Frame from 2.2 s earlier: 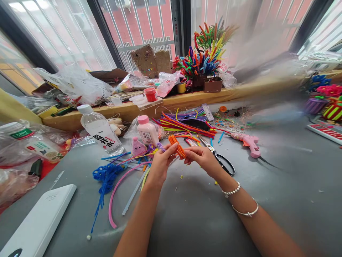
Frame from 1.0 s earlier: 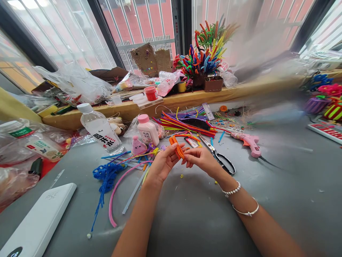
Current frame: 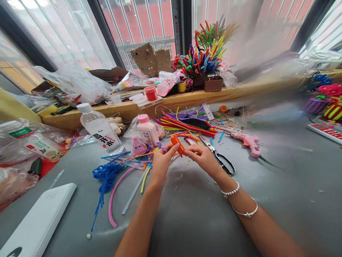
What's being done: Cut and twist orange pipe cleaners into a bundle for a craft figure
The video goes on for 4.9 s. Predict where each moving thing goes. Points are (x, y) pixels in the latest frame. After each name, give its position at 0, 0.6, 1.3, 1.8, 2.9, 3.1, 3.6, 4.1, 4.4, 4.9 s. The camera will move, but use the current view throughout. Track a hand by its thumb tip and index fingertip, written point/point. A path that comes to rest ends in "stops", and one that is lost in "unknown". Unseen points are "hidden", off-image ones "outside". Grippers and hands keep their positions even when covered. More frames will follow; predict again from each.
bundle of orange pipe cleaners: (178, 146) (177, 151) (175, 149) (174, 150) (181, 174) stops
short orange pipe cleaner pieces: hidden hidden hidden hidden (183, 151) (175, 151) (171, 148) (172, 147) (171, 148) (168, 146)
left hand: (179, 146)/(180, 146) (181, 148)/(181, 150) (179, 147)/(179, 148) (177, 146)/(177, 150) (179, 155)/(179, 154) (176, 152)/(176, 152) (169, 149)/(170, 147) (175, 148)/(173, 147) (171, 145)/(171, 145) (168, 143)/(168, 143)
right hand: (184, 152)/(182, 155) (189, 146)/(186, 149) (181, 156)/(181, 157) (188, 150)/(187, 151) (193, 148)/(192, 149) (204, 140)/(205, 145) (216, 148)/(220, 153) (218, 164)/(220, 165) (218, 161)/(223, 163) (213, 157)/(223, 162)

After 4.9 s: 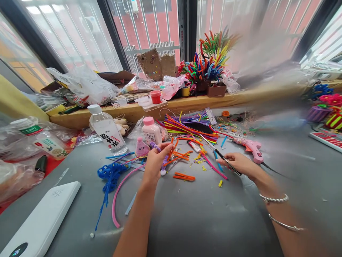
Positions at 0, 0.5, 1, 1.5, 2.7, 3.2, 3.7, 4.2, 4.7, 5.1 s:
black-handled scissors: (223, 158) (207, 157) (201, 165) (201, 165) (200, 167) (200, 166) (200, 167) (202, 164) (220, 158) (228, 161)
short orange pipe cleaner pieces: (173, 148) (173, 150) (173, 151) (174, 153) (175, 153) (176, 152) (177, 153) (178, 154) (177, 153) (182, 156)
left hand: (173, 145)/(172, 145) (175, 147)/(175, 148) (177, 148)/(176, 150) (178, 149)/(177, 151) (177, 150)/(177, 151) (177, 149)/(177, 150) (180, 151)/(180, 152) (181, 152)/(180, 152) (178, 148)/(178, 148) (184, 152)/(184, 149)
right hand: (217, 161)/(226, 166) (214, 174)/(208, 171) (220, 185)/(203, 180) (219, 186)/(204, 183) (221, 186)/(205, 182) (212, 186)/(206, 184) (221, 189)/(204, 184) (207, 181)/(210, 180) (216, 163)/(225, 167) (198, 158)/(197, 151)

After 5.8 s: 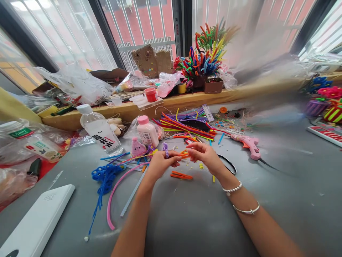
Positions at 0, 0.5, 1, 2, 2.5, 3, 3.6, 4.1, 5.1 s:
bundle of orange pipe cleaners: (182, 176) (182, 176) (178, 157) (183, 154) (191, 146) (186, 149) (188, 148) (187, 148) (184, 152)
short orange pipe cleaner pieces: (184, 153) (192, 146) (194, 144) hidden hidden hidden hidden hidden hidden
left hand: (183, 158)/(183, 157) (184, 167)/(182, 169) (181, 153)/(180, 154) (180, 151)/(181, 148) (186, 159)/(187, 152) (189, 155)/(185, 149) (182, 149)/(182, 153) (185, 153)/(185, 153) (182, 150)/(181, 151)
right hand: (188, 152)/(187, 151) (193, 147)/(192, 148) (194, 145)/(194, 146) (183, 156)/(181, 154) (192, 147)/(191, 147) (187, 152)/(187, 152) (188, 150)/(188, 150) (188, 150)/(188, 150) (188, 152)/(184, 151)

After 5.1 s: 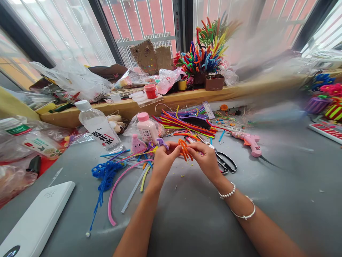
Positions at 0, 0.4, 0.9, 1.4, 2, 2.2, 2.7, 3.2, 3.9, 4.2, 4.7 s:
bundle of orange pipe cleaners: (185, 149) (186, 149) (186, 151) (186, 153) (182, 153) (169, 144) (167, 143) (171, 143) (182, 148) (184, 151) (183, 152)
short orange pipe cleaner pieces: hidden hidden hidden hidden hidden (179, 152) (178, 153) (180, 145) hidden hidden hidden
left hand: (183, 147)/(182, 148) (186, 148)/(183, 148) (188, 153)/(187, 151) (188, 154)/(189, 153) (186, 151)/(185, 152) (174, 145)/(172, 144) (170, 142)/(168, 141) (177, 144)/(172, 140) (184, 149)/(181, 146) (187, 151)/(185, 148) (189, 152)/(186, 150)
right hand: (188, 149)/(184, 148) (187, 150)/(183, 148) (189, 149)/(183, 144) (189, 149)/(183, 145) (190, 147)/(184, 144) (191, 144)/(189, 144) (183, 153)/(181, 153) (184, 150)/(184, 149) (186, 147)/(184, 144) (187, 147)/(183, 144) (189, 146)/(182, 141)

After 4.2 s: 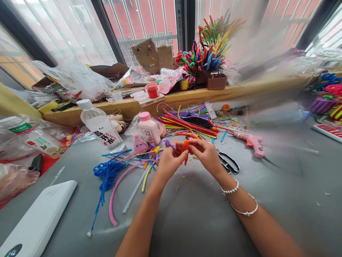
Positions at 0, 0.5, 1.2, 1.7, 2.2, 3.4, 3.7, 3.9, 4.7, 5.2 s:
bundle of orange pipe cleaners: (185, 151) (185, 152) (163, 141) (158, 137) (164, 138) (171, 140) (173, 140) (175, 142) (182, 147) (182, 148)
single orange pipe cleaner: hidden hidden (181, 152) (181, 139) (179, 142) (183, 145) (185, 140) stops
left hand: (189, 151)/(187, 148) (191, 152)/(188, 150) (167, 141)/(165, 139) (162, 138)/(160, 137) (169, 140)/(165, 138) (176, 142)/(172, 140) (175, 142)/(173, 139) (177, 142)/(176, 141) (186, 147)/(185, 149) (188, 148)/(187, 151)
right hand: (189, 147)/(185, 144) (191, 146)/(184, 141) (187, 152)/(184, 150) (184, 143)/(183, 143) (185, 145)/(184, 145) (184, 147)/(183, 145) (190, 142)/(188, 143) (190, 143)/(187, 145) (188, 145)/(183, 138) (189, 146)/(180, 139)

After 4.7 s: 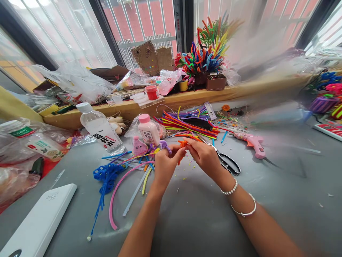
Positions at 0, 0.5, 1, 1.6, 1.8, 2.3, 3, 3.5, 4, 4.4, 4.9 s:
bundle of orange pipe cleaners: (182, 148) (182, 150) (182, 150) (182, 146) (182, 145) (181, 145) (180, 147) (184, 150) (183, 154) (185, 128) (171, 141)
left hand: (186, 149)/(185, 151) (187, 150)/(187, 153) (176, 146)/(176, 148) (185, 146)/(187, 143) (185, 147)/(187, 146) (183, 147)/(185, 147) (184, 149)/(184, 153) (184, 152)/(186, 154) (183, 156)/(184, 160) (173, 142)/(168, 138) (181, 146)/(181, 147)
right hand: (188, 147)/(183, 140) (189, 148)/(180, 141) (190, 148)/(181, 141) (188, 148)/(181, 141) (189, 147)/(182, 141) (188, 147)/(187, 147) (189, 151)/(177, 144) (189, 151)/(184, 146) (188, 153)/(186, 155) (194, 139)/(193, 141) (182, 150)/(182, 153)

